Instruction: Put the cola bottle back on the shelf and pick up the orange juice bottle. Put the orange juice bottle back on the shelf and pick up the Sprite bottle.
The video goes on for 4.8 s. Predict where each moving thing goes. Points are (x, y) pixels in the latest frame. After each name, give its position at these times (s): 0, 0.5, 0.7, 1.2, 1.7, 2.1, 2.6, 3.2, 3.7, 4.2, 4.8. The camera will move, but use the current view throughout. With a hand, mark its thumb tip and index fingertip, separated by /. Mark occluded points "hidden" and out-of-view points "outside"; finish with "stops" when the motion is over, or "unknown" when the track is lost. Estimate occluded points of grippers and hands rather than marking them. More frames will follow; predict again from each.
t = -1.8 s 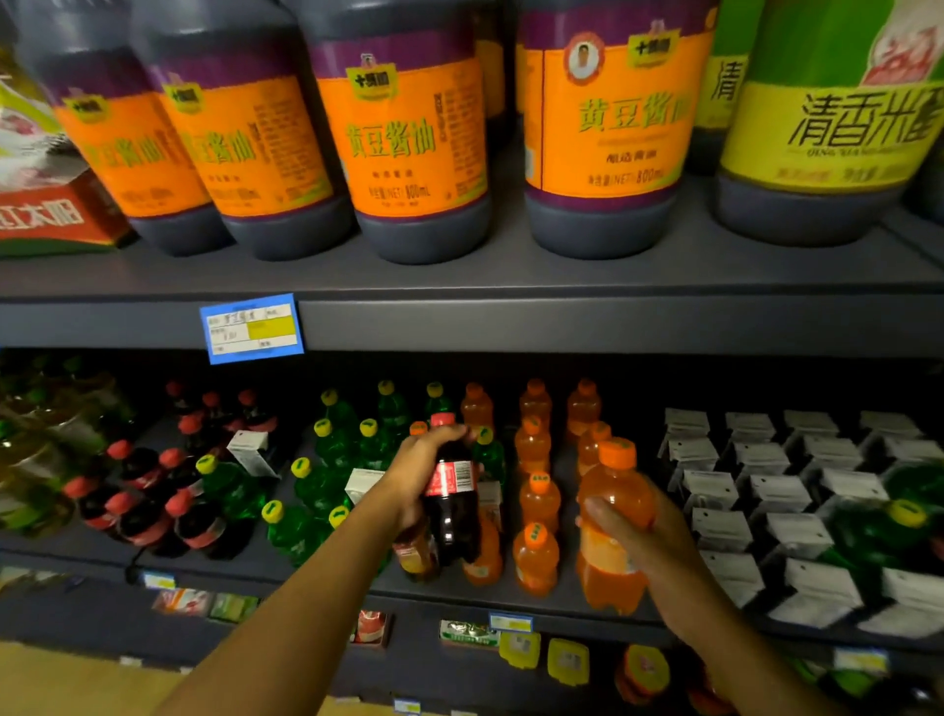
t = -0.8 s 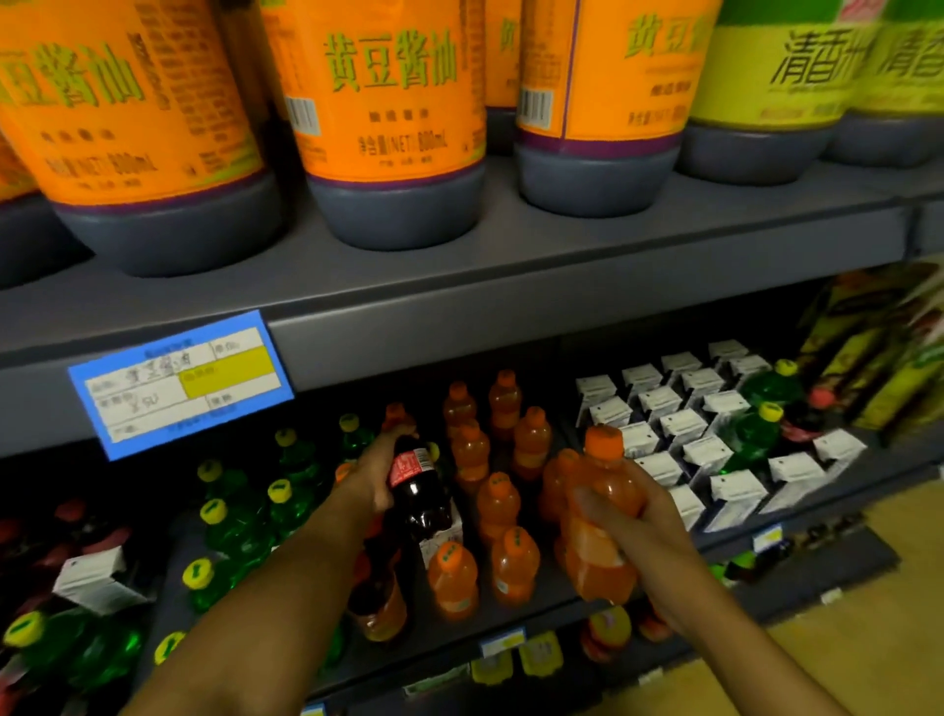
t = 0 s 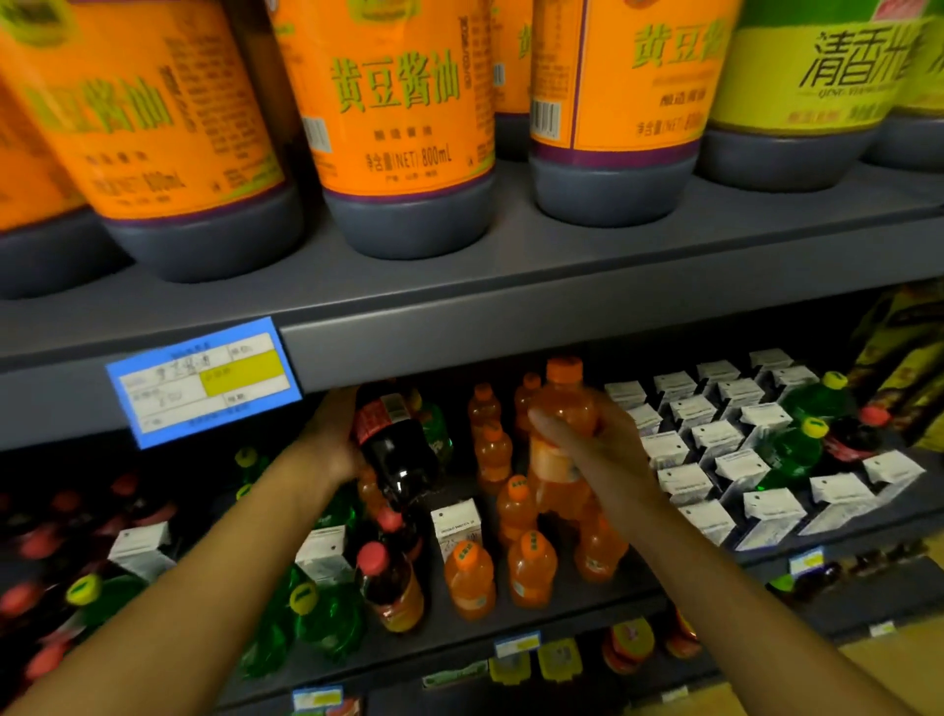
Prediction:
cola bottle with red label: (395, 443) (295, 522) (283, 525) (246, 535) (235, 554) (296, 604) outside outside outside outside outside
orange drink bottle: (562, 440) (440, 448) (439, 456) (436, 472) (416, 477) (400, 482) (379, 487) stops
green Sprite bottle: (431, 428) (431, 428) (431, 428) (431, 428) (369, 478) (430, 520) (490, 595) (204, 671) (3, 696) (35, 637) (70, 589)
left hand: (392, 374)/(408, 384) (310, 421)/(322, 432) unknown
right hand: (528, 416)/(545, 394) (411, 441)/(452, 415) unknown

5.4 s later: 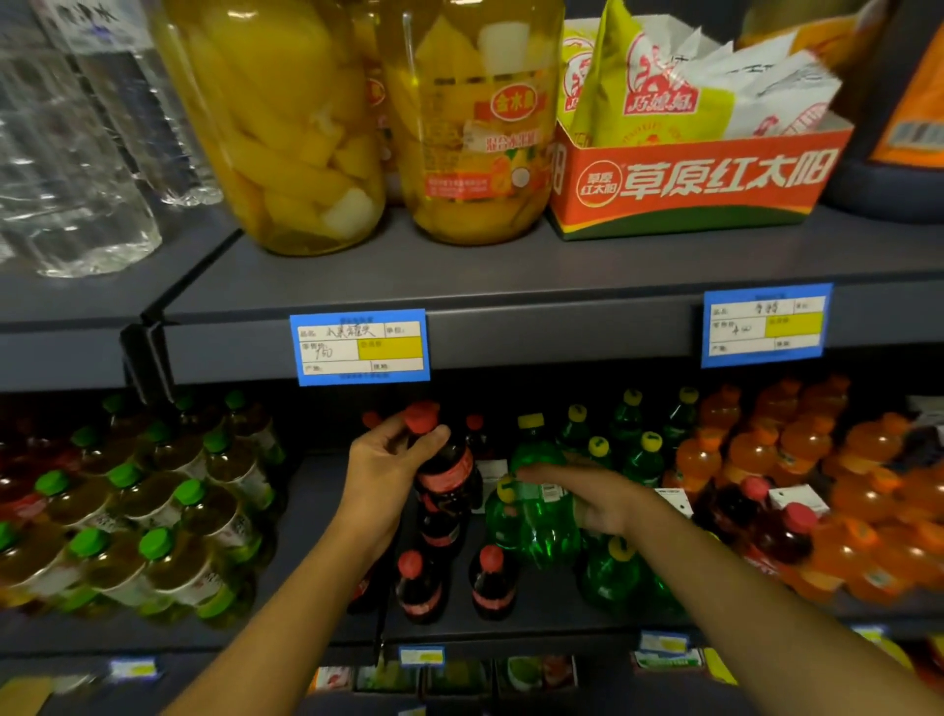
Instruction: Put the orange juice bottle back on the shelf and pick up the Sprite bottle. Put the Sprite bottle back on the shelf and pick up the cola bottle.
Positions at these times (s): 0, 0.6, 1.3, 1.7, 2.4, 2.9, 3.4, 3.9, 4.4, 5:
cola bottle with red label: (443, 465) (487, 487) (499, 520) stops
green Sprite bottle: (544, 492) (601, 490) (610, 492) (619, 498) (751, 534) outside outside outside outside outside
green Sprite bottle: (506, 514) (506, 514) (506, 514) (506, 514) (565, 490) (659, 507) (688, 531) (675, 501) (709, 492) (737, 545)
left hand: (444, 434)/(442, 409) (499, 466)/(490, 455) (504, 513)/(495, 494) (529, 517)/(531, 450) (609, 481)/(598, 437) (713, 450)/(723, 448) (780, 466)/(772, 463) (779, 433)/(751, 426) (819, 446)/(770, 456) (848, 502)/(819, 513)
right hand: (513, 485)/(508, 469) (572, 469)/(561, 446) (584, 463)/(574, 450) (596, 458)/(594, 441) (723, 506)/(712, 472) outside outside outside outside outside

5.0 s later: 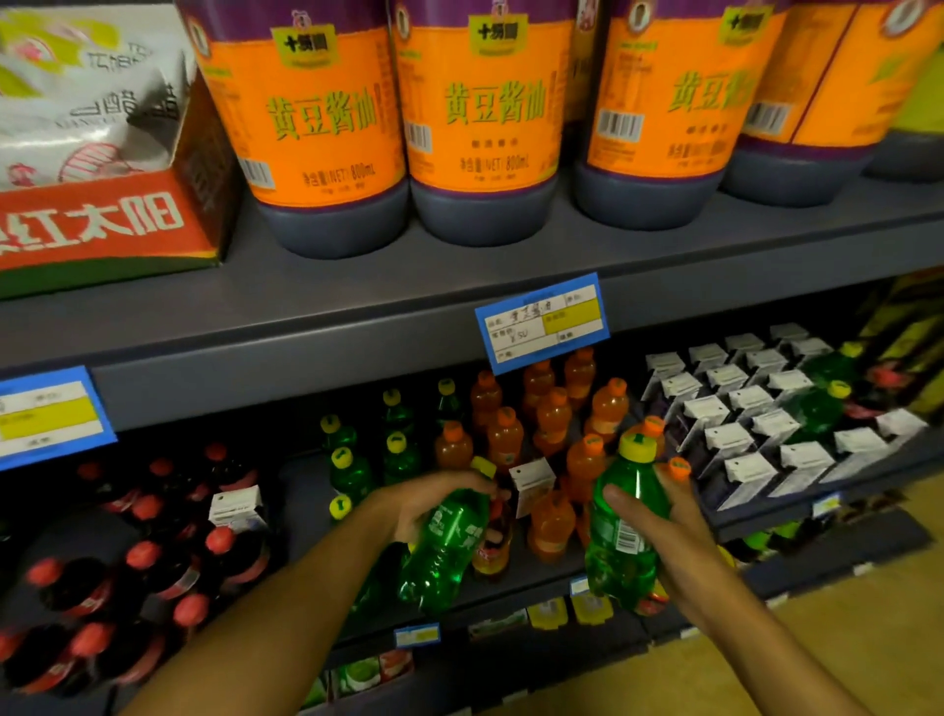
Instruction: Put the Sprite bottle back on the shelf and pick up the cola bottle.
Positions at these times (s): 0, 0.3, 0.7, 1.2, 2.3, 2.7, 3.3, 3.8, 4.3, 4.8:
green Sprite bottle: (625, 523) (607, 521) (535, 516) (492, 529) (492, 529) (492, 529) (492, 529) (492, 529) (492, 529) hidden
green Sprite bottle: (447, 539) (447, 539) (408, 559) (380, 572) (390, 584) (335, 641) outside outside outside outside
iced tea bottle with red cap: (493, 539) (493, 539) (493, 539) (493, 539) (449, 556) (452, 558) (333, 682) outside outside outside
left hand: (500, 492)/(504, 498) (483, 480)/(490, 498) (438, 474)/(444, 478) (407, 470)/(416, 479) (411, 466)/(420, 502) (368, 501)/(376, 537) (9, 695)/(55, 669) outside outside outside
right hand: (610, 499)/(599, 460) (583, 510)/(590, 465) (509, 523)/(527, 479) (470, 547)/(485, 509) (422, 612)/(458, 497) (413, 602)/(432, 539) (304, 713)/(318, 637) outside outside outside

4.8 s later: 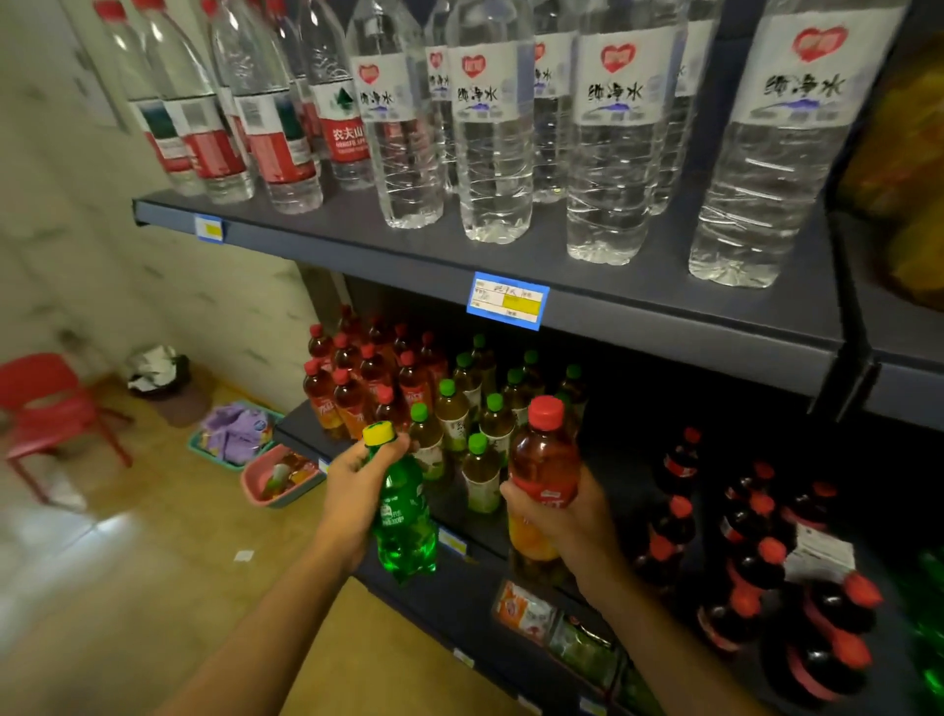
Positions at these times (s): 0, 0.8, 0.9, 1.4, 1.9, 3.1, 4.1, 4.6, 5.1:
green Sprite bottle: (400, 505) (247, 417) (227, 413) (201, 401) (188, 406) (212, 387) (442, 492) (561, 560) (633, 570)
iced tea bottle with red cap: (541, 487) (357, 424) (340, 420) (294, 411) (295, 401) (301, 385) (301, 385) hidden hidden
left hand: (407, 440)/(416, 441) (264, 378)/(270, 383) (245, 376)/(251, 380) (226, 375)/(217, 364) (211, 381)/(211, 376) (227, 360)/(238, 358) (470, 449)/(490, 438) (603, 522)/(619, 517) (673, 536)/(689, 527)
right hand: (499, 495)/(526, 458) (318, 420)/(340, 400) (301, 419)/(325, 399) (260, 406)/(286, 389) (261, 393)/(295, 383) (255, 397)/(257, 385) (609, 541)/(605, 524) (813, 637)/(805, 611) (915, 593)/(923, 583)

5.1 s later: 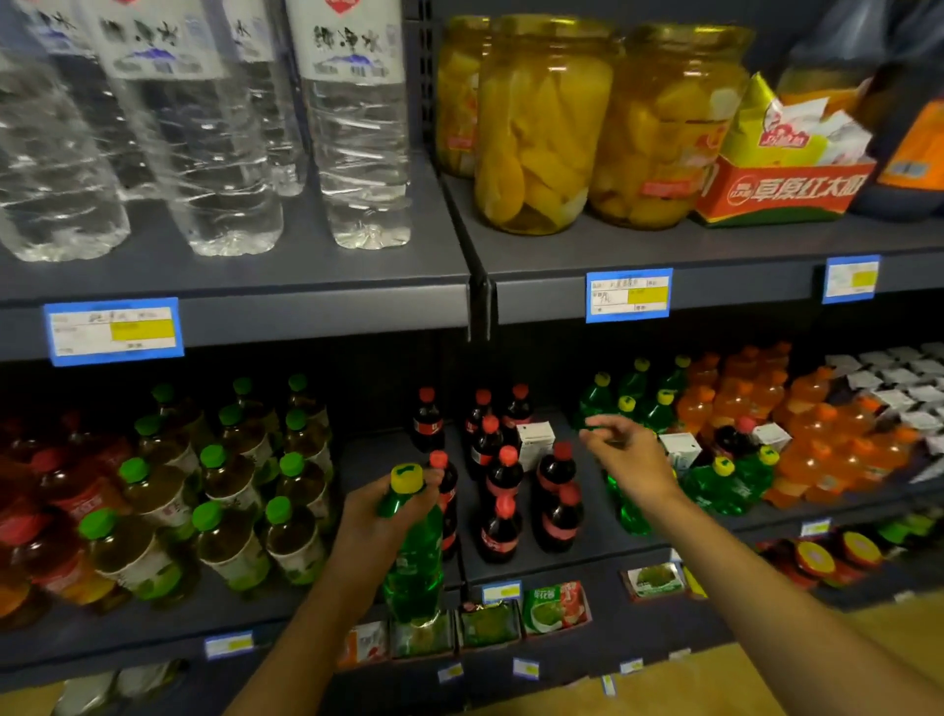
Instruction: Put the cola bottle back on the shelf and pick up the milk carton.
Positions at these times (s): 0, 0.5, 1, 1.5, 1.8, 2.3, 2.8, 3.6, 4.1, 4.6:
green Sprite bottle: (411, 546) (489, 518) (506, 532) (517, 501) (566, 465) (712, 463) outside outside outside outside
white and blue milk carton: (535, 444) (535, 444) (534, 442) (556, 396) (611, 388) (810, 450) outside outside outside outside
left hand: (431, 494)/(440, 478) (492, 461)/(486, 458) (499, 477)/(490, 473) (514, 448)/(499, 438) (570, 417)/(567, 409) (751, 419)/(730, 405) outside outside outside outside
right hand: (582, 436)/(583, 427) (553, 420)/(548, 404) (545, 440)/(532, 422) (567, 399)/(550, 374) (611, 389)/(610, 353) (808, 442)/(804, 401) outside outside outside outside

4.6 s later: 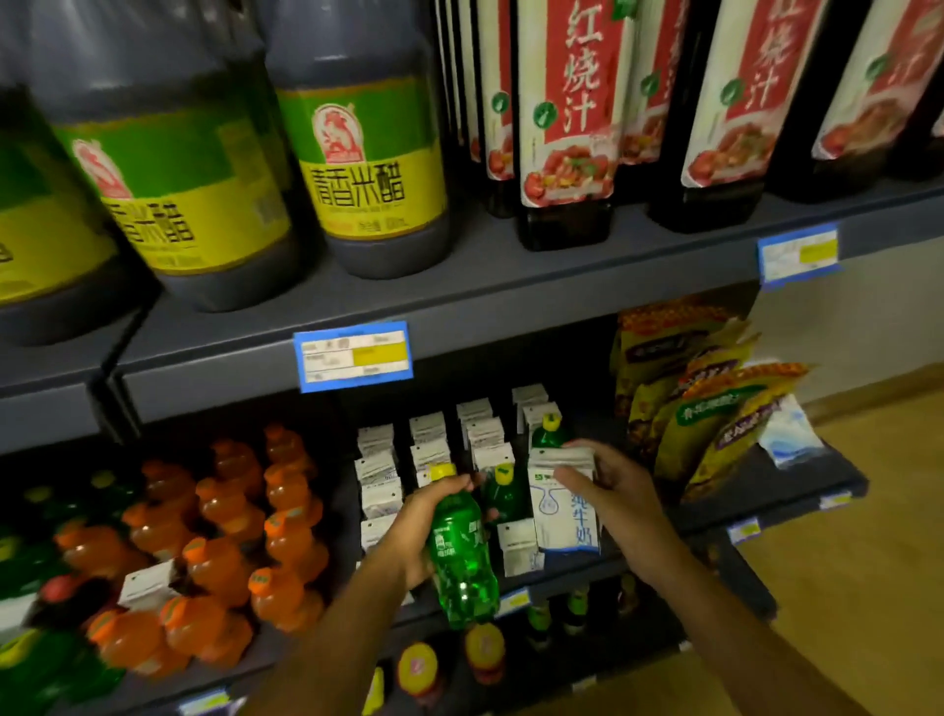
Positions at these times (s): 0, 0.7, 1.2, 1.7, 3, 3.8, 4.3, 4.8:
green Sprite bottle: (460, 546) (507, 506) (498, 472) (436, 464) (408, 483) (339, 534) (68, 645) outside
white and blue milk carton: (563, 500) (595, 467) (580, 449) (521, 459) (498, 505) stops
green Sprite bottle: (504, 496) hidden hidden (459, 440) (442, 455) (456, 488) (261, 563) (137, 599)
left hand: (475, 481)/(488, 484) (503, 460)/(512, 465) (491, 420)/(499, 427) (432, 392)/(448, 393) (413, 402)/(434, 405) (330, 458)/(338, 460) (75, 561)/(82, 553) outside
right hand: (553, 474)/(558, 449) (590, 452)/(583, 428) (574, 432)/(569, 408) (509, 452)/(512, 425) (438, 501)/(427, 410) (417, 496)/(426, 441) (150, 593)/(178, 530) outside/(31, 574)

